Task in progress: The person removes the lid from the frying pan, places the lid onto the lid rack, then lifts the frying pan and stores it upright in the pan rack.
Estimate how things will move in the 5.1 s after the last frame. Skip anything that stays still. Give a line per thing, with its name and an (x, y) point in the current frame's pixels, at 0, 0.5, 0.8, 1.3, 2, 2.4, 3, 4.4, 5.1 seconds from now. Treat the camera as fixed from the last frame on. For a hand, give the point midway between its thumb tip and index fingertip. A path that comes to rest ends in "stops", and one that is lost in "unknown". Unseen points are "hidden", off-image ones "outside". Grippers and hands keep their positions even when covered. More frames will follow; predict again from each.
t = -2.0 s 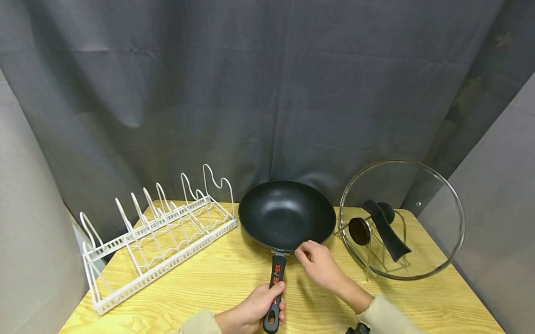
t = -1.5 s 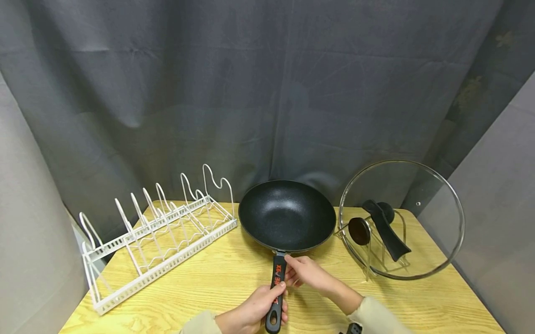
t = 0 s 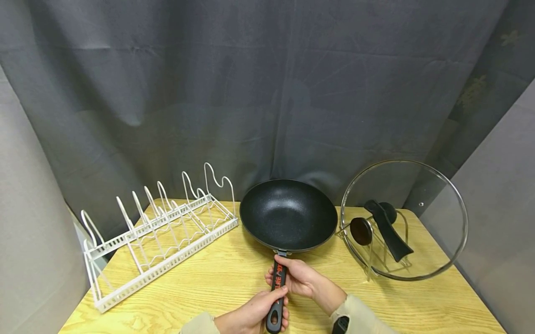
black frying pan: (288, 217) (289, 217) (288, 217) (288, 217) (288, 218) (288, 219) (291, 213) (301, 193) (305, 188)
left hand: (295, 291) (296, 289) (297, 287) (297, 288) (298, 291) (299, 294) (302, 297) (308, 282) (309, 281)
right hand: (280, 259) (278, 259) (279, 257) (284, 258) (284, 260) (285, 261) (286, 258) (293, 240) (294, 243)

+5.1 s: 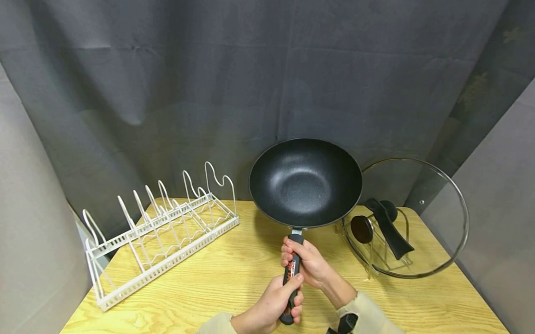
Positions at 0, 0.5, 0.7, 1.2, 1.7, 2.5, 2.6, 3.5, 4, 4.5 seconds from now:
black frying pan: (305, 186) (305, 180) (303, 177) (297, 171) (295, 167) (292, 158) (290, 157) (273, 154) (260, 152) (247, 153)
left hand: (310, 279) (315, 286) (314, 290) (312, 286) (310, 283) (308, 278) (308, 278) (306, 278) (304, 276) (301, 274)
right hand: (295, 241) (293, 245) (291, 246) (287, 246) (285, 243) (282, 239) (282, 239) (275, 240) (270, 242) (265, 241)

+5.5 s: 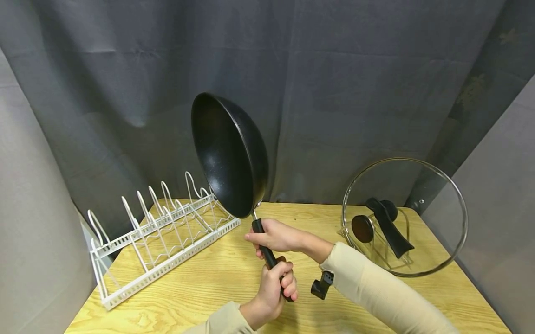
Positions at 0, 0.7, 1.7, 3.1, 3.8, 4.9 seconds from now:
black frying pan: (232, 159) (220, 165) (213, 178) (208, 185) (208, 186) (204, 187)
left hand: (297, 266) (288, 266) (282, 266) (274, 263) (273, 261) (268, 252)
right hand: (259, 241) (251, 242) (246, 246) (241, 246) (240, 245) (237, 235)

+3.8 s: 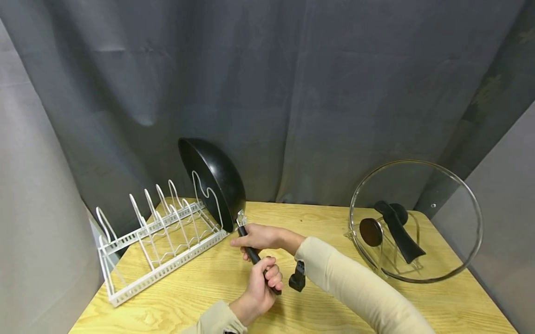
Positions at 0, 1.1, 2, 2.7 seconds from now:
left hand: (279, 263) (274, 253) (280, 251) (281, 253)
right hand: (246, 246) (243, 236) (248, 237) (250, 240)

